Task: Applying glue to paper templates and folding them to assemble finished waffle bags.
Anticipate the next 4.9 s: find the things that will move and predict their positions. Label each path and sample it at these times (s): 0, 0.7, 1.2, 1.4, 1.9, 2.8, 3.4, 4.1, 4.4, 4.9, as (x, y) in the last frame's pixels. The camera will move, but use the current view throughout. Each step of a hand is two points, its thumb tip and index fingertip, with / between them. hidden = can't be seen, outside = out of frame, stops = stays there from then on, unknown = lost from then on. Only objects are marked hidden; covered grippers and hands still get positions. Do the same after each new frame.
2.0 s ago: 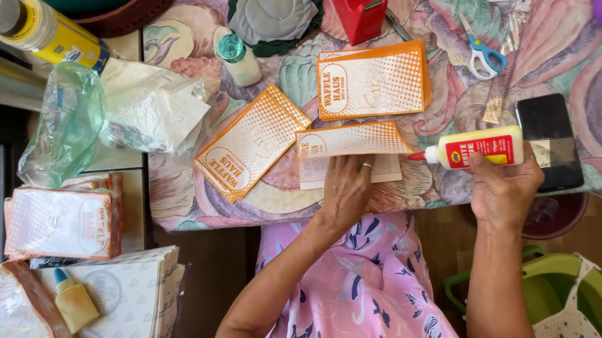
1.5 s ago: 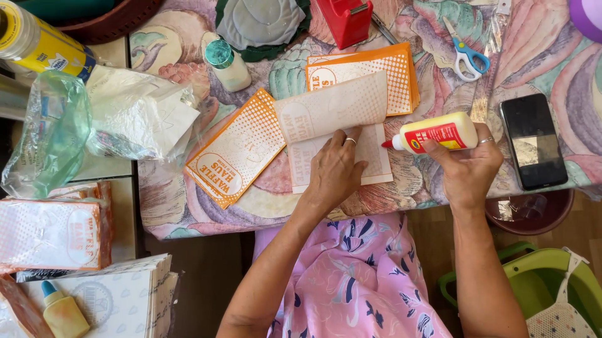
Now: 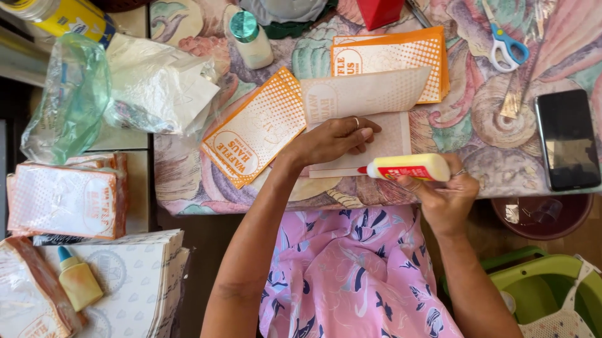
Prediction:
white glue bottle with red label and nozzle: (408, 169) (467, 143) (473, 137) stops
orange and white paper waffle bag: (358, 137) (357, 139) (361, 143) (360, 144) (358, 141) (357, 144) (357, 143) (306, 109) (260, 110) (261, 116)
orange and white paper waffle bag: (388, 62) (388, 62) (388, 62) (388, 62) (388, 62) (388, 62) (388, 62) (388, 62) (392, 68) (361, 144)
left hand: (369, 130)/(378, 133) (375, 175)/(378, 171) (319, 166)/(318, 164) (330, 180)/(329, 173) (329, 172)/(329, 164) (405, 157)/(390, 123) (304, 138)/(305, 105) (253, 148)/(273, 112) (270, 143)/(265, 115) (356, 177)/(355, 152)
right hand: (404, 181)/(425, 166) (477, 137)/(504, 122) (465, 139)/(471, 139) (411, 171)/(407, 169) (406, 170)/(395, 168) (411, 168)/(401, 117) (407, 174)/(401, 116) (423, 100)/(421, 102) (419, 102)/(413, 96) (387, 170)/(381, 169)

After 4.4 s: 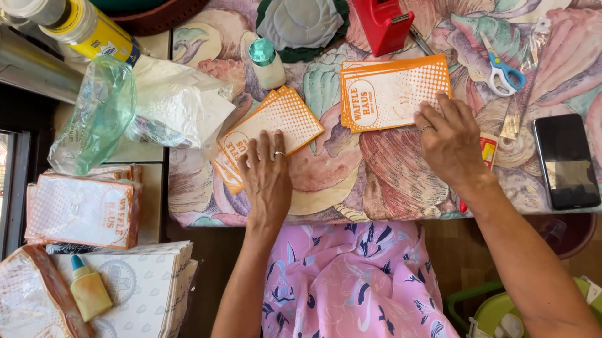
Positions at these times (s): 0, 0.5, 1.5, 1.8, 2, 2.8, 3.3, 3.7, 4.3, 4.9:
white glue bottle with red label and nozzle: (483, 158) (483, 158) (483, 158) (483, 158) (483, 158) (499, 150) (476, 140) (477, 146) (470, 187) (372, 205)
orange and white paper waffle bag: (397, 94) (368, 164) (367, 157) (367, 163) (376, 159) (368, 163) stops
left hand: (280, 161)/(276, 134) (364, 195)/(363, 171) (369, 180)/(362, 182) (368, 174)/(356, 175) (392, 175)/(379, 159) (400, 176)/(394, 137) (405, 185)/(396, 138) (405, 185)/(393, 137) (394, 167)/(376, 169) (386, 153)/(391, 151)
right hand: (422, 125)/(417, 119) (392, 189)/(387, 187) (449, 186)/(438, 174) (439, 181)/(409, 171) (430, 183)/(406, 180) (477, 164)/(494, 145) (451, 149)/(468, 138) (451, 155)/(465, 147) (447, 193)/(464, 178) (356, 205)/(372, 192)

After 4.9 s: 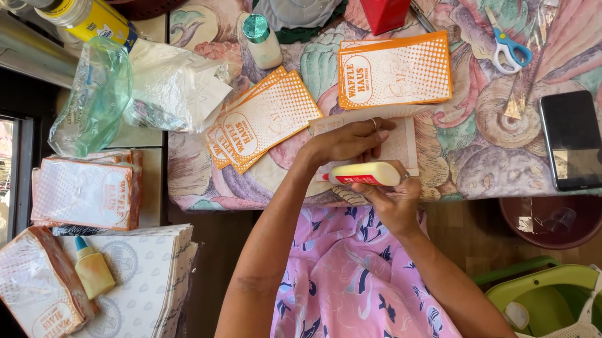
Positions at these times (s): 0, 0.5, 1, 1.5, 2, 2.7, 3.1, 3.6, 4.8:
white glue bottle with red label and nozzle: (365, 175) (478, 148) (467, 140) stops
orange and white paper waffle bag: (364, 145) (371, 147) (363, 144) (364, 146) (365, 148) (364, 149) (368, 171) (276, 115) (268, 116)
orange and white paper waffle bag: (395, 72) (395, 72) (395, 72) (395, 72) (395, 72) (395, 72) (395, 71) (370, 140) (364, 158)
left hand: (385, 133)/(392, 131) (392, 208)/(385, 207) (329, 176)/(337, 168) (338, 177)/(341, 168) (393, 170)/(392, 149) (306, 159)/(304, 125) (353, 199)/(379, 168) (267, 140)/(276, 118) (390, 213)/(405, 204)
right hand: (355, 185)/(371, 171) (483, 140)/(508, 125) (417, 170)/(412, 168) (410, 173)/(405, 167) (408, 174)/(404, 120) (407, 180)/(402, 116) (419, 107)/(416, 81) (413, 155)/(393, 151) (416, 166)/(398, 172)

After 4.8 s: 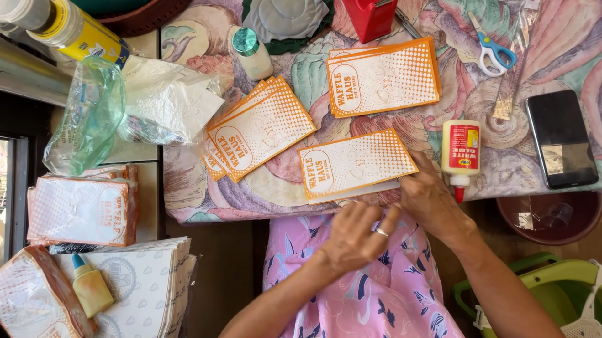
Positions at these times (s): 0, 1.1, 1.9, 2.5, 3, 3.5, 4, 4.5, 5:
white glue bottle with red label and nozzle: (461, 151) (445, 138) (448, 152) (385, 175) (386, 164) (449, 154) (444, 152) stops
orange and white paper waffle bag: (357, 165) (349, 149) stops
left hand: (384, 220)/(399, 211) (381, 160)/(361, 146) (384, 164)/(369, 123) (362, 137)/(363, 147) (361, 144)/(363, 146) (334, 189)/(336, 191) (327, 181)/(325, 169) stops
right hand: (408, 172)/(391, 178) (437, 148)/(463, 136) (442, 163)/(464, 148) (386, 186)/(405, 172) (392, 169)/(410, 156) (454, 144)/(470, 126) (388, 171)/(381, 149) (390, 171)/(384, 140) (387, 174)/(384, 141)

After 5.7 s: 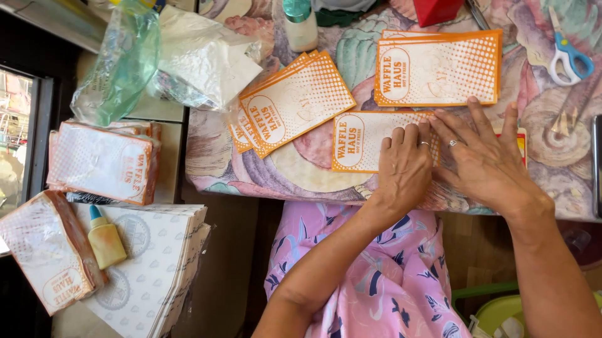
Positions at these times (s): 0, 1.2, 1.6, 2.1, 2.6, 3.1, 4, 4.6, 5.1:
white glue bottle with red label and nozzle: (515, 148) (515, 148) (515, 148) (515, 148) (515, 148) (515, 148) (515, 148) (549, 124) (527, 115)
orange and white paper waffle bag: (386, 142) (393, 160) (339, 128) (296, 97) stops
orange and white paper waffle bag: (437, 70) (439, 68) (439, 96) (404, 147) (404, 147) (409, 146) (407, 146) (402, 145) (402, 144)
left hand: (422, 152)/(424, 128) (399, 220)/(414, 164) (312, 136)/(319, 117) (358, 160)/(363, 151) (366, 151)/(370, 145) (367, 142)/(363, 141) (420, 163)/(426, 146) (435, 168)/(428, 125) (435, 171)/(429, 124)
right hand: (430, 170)/(434, 119) (456, 114)/(459, 84) (470, 122)/(451, 117) (418, 180)/(414, 169) (485, 169)/(481, 164) (468, 187)/(442, 157) (514, 143)/(513, 129) (527, 136)/(562, 125) (503, 122)/(542, 116)

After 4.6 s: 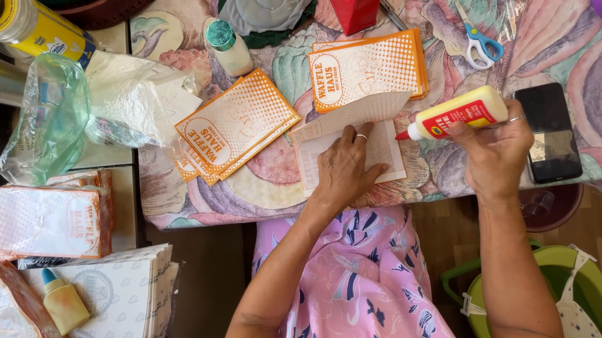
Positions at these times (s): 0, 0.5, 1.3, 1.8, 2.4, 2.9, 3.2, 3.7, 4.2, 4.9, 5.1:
white glue bottle with red label and nozzle: (458, 115) (441, 108) (451, 160) (365, 182) (465, 161) (466, 170) stops
left hand: (385, 166)/(370, 127) (386, 169)/(371, 125) (383, 169)/(370, 126) (360, 141)/(372, 137) (373, 217)/(371, 215) (328, 195)/(331, 189) (327, 194)/(332, 188) (324, 195)/(332, 188) stops
right hand: (453, 124)/(482, 109) (431, 114)/(463, 103) (444, 166)/(471, 150) (364, 193)/(384, 177) (473, 147)/(479, 132) (448, 158)/(450, 160) (397, 178)/(382, 178) (397, 179)/(385, 178) (399, 177)/(390, 177) (396, 179)/(393, 169) (396, 177)/(393, 172)

